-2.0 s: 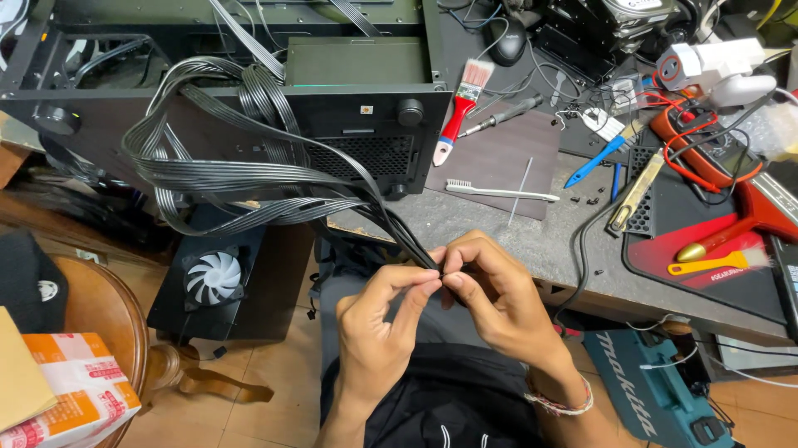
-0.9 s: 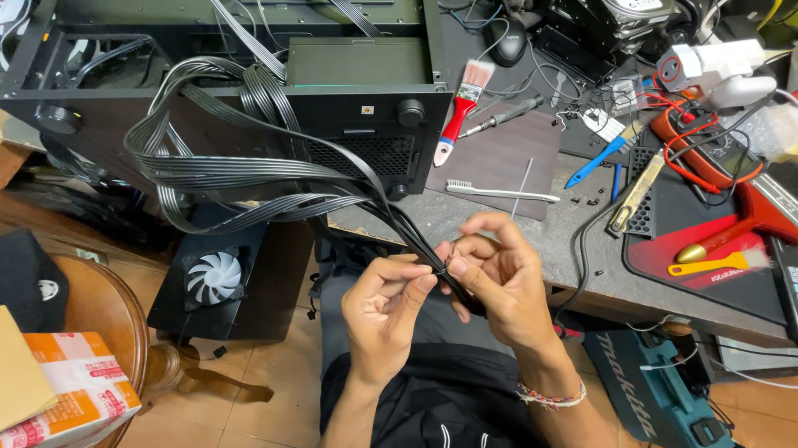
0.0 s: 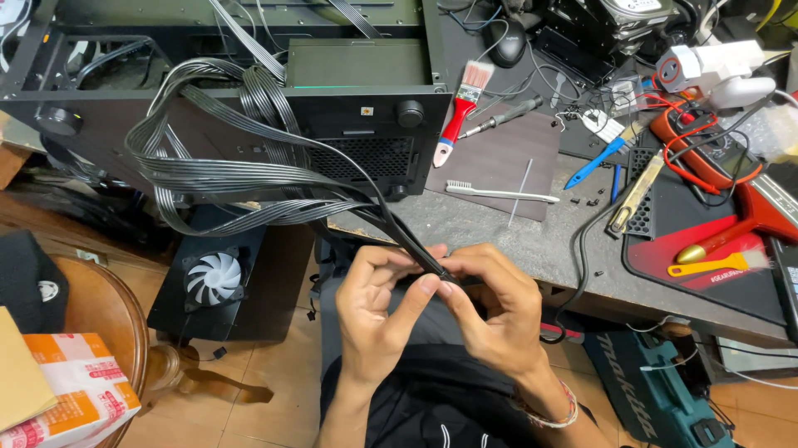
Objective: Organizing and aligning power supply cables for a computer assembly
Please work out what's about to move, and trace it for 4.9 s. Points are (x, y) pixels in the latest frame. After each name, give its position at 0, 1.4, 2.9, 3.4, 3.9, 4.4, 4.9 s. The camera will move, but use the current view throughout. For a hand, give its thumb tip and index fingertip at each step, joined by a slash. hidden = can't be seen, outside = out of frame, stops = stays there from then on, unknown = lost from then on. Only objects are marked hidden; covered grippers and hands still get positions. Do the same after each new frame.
bundle of flat black power cables: (299, 177) (294, 174) (297, 176) (298, 177) (296, 183) (290, 191) (297, 178)
left hand: (432, 280)/(414, 269) (429, 287)/(394, 263) (433, 300)/(430, 290) (432, 303)/(436, 297) (427, 288)/(431, 286) (431, 298)/(424, 297) (425, 290)/(432, 294)
right hand: (438, 280)/(441, 268) (443, 278)/(439, 272) (459, 286)/(454, 293) (457, 282)/(464, 298) (445, 281)/(449, 282) (442, 286)/(442, 281) (451, 281)/(452, 288)

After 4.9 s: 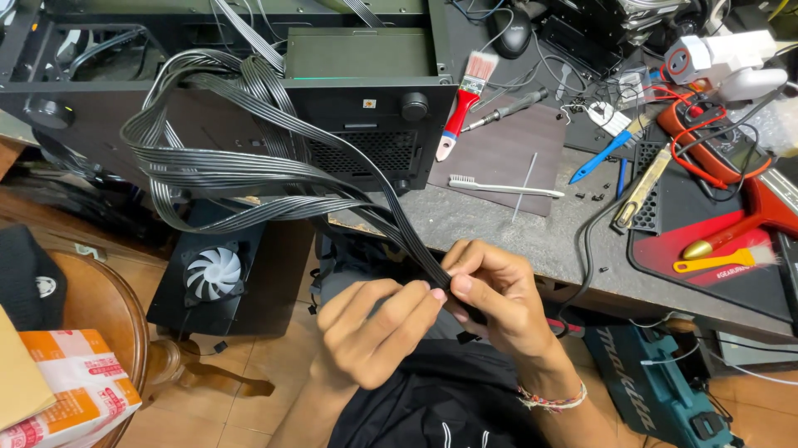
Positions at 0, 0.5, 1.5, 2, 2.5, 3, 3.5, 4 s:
bundle of flat black power cables: (297, 174) (300, 158) (284, 156) (284, 182) (281, 201) (286, 195) (286, 213) (286, 216)
thin black twist tie: (446, 289) (446, 291) (418, 283) (424, 290) (433, 303) (429, 292) (423, 294) (415, 300)
left hand: (430, 291)/(437, 295) (431, 292)/(429, 286) (409, 286)/(407, 282) (410, 288)/(407, 288) (396, 289)/(407, 276) (407, 299)/(406, 294) (414, 298)/(412, 304) (406, 306)/(398, 313)
right hand: (456, 280)/(457, 287) (456, 282)/(447, 285) (434, 274)/(426, 275) (431, 295)/(423, 283) (441, 305)/(424, 273) (437, 298)/(427, 282) (429, 294)/(426, 276) (426, 304)/(431, 278)

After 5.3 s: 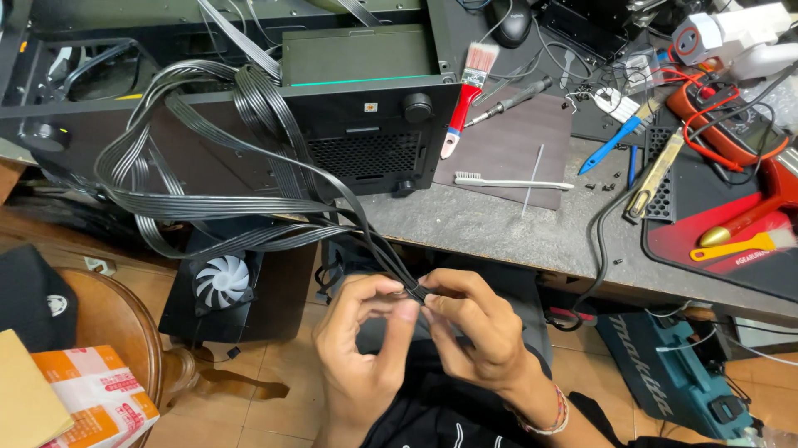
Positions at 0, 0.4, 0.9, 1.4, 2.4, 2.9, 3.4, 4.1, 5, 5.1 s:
bundle of flat black power cables: (287, 207) (284, 211) (285, 207) (283, 219) (282, 232) (278, 235) (268, 235) (279, 216) (234, 188) (229, 194)
thin black twist tie: (415, 294) (415, 288) (418, 286) (408, 282) (399, 298) (386, 309) (381, 301) (392, 285) (374, 283) (378, 279)
left hand: (405, 303)/(400, 292) (407, 292)/(397, 293) (410, 292)/(398, 285) (387, 283)/(394, 292) (389, 306)/(380, 307) (367, 323)/(379, 318) (369, 307)/(359, 328) (388, 290)/(382, 295) (348, 304)/(396, 326) (364, 289)/(403, 321)
right hand: (428, 310)/(435, 305) (427, 306)/(431, 307) (430, 302)/(433, 300) (424, 300)/(427, 298) (418, 311)/(422, 312) (406, 319)/(409, 317) (400, 315)/(406, 314) (416, 294)/(422, 289) (396, 287)/(424, 288) (399, 289)/(424, 287)

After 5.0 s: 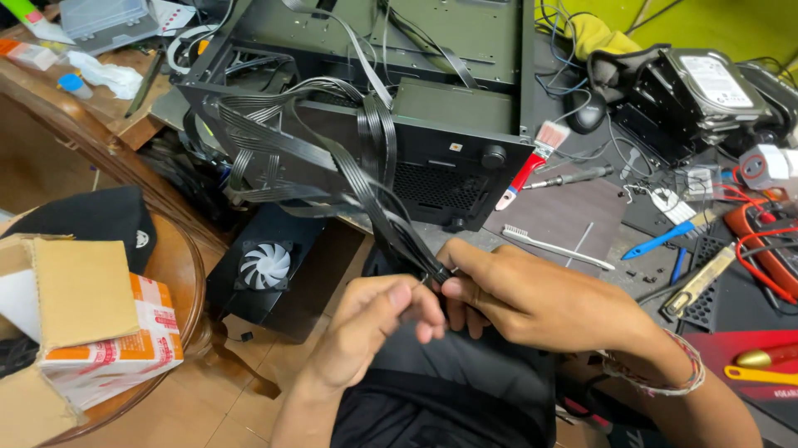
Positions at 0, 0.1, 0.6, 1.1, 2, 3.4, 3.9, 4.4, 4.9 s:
bundle of flat black power cables: (349, 177) (343, 180) (334, 203) (334, 204) (341, 207) (337, 209) (332, 205) (331, 208) (323, 214)
left hand: (408, 287)/(438, 322) (420, 284)/(442, 322) (425, 271)/(435, 283) (428, 291)/(434, 298) (418, 285)/(421, 287) (417, 280)/(420, 276) (417, 281)/(410, 267) (422, 279)/(431, 290) (425, 271)/(426, 267)
right hand: (446, 290)/(467, 299) (447, 294)/(468, 300) (464, 280)/(467, 275) (455, 292)/(446, 284) (438, 286)/(444, 281) (441, 276)/(445, 279) (435, 262)/(441, 274) (434, 260)/(432, 278) (434, 255)/(440, 266)

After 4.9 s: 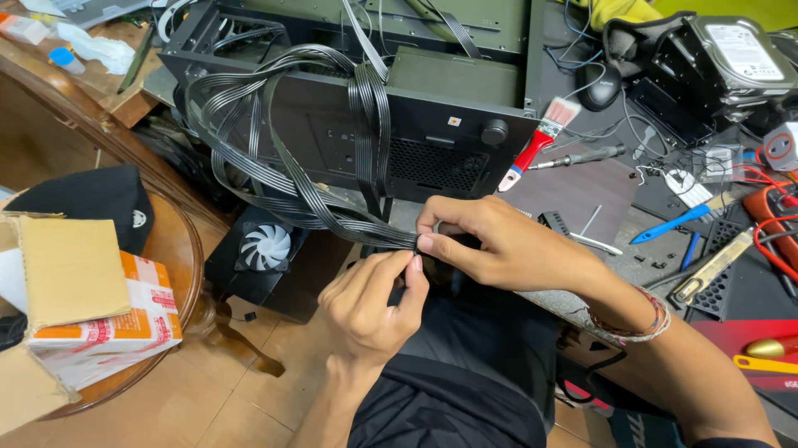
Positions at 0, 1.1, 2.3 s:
bundle of flat black power cables: (307, 193) (316, 185) (326, 179)
left hand: (415, 254)/(417, 250) (407, 266)/(426, 276) (404, 260)/(423, 272)
right hand: (425, 237)/(432, 249) (418, 247)/(425, 263) (419, 235)/(426, 250)

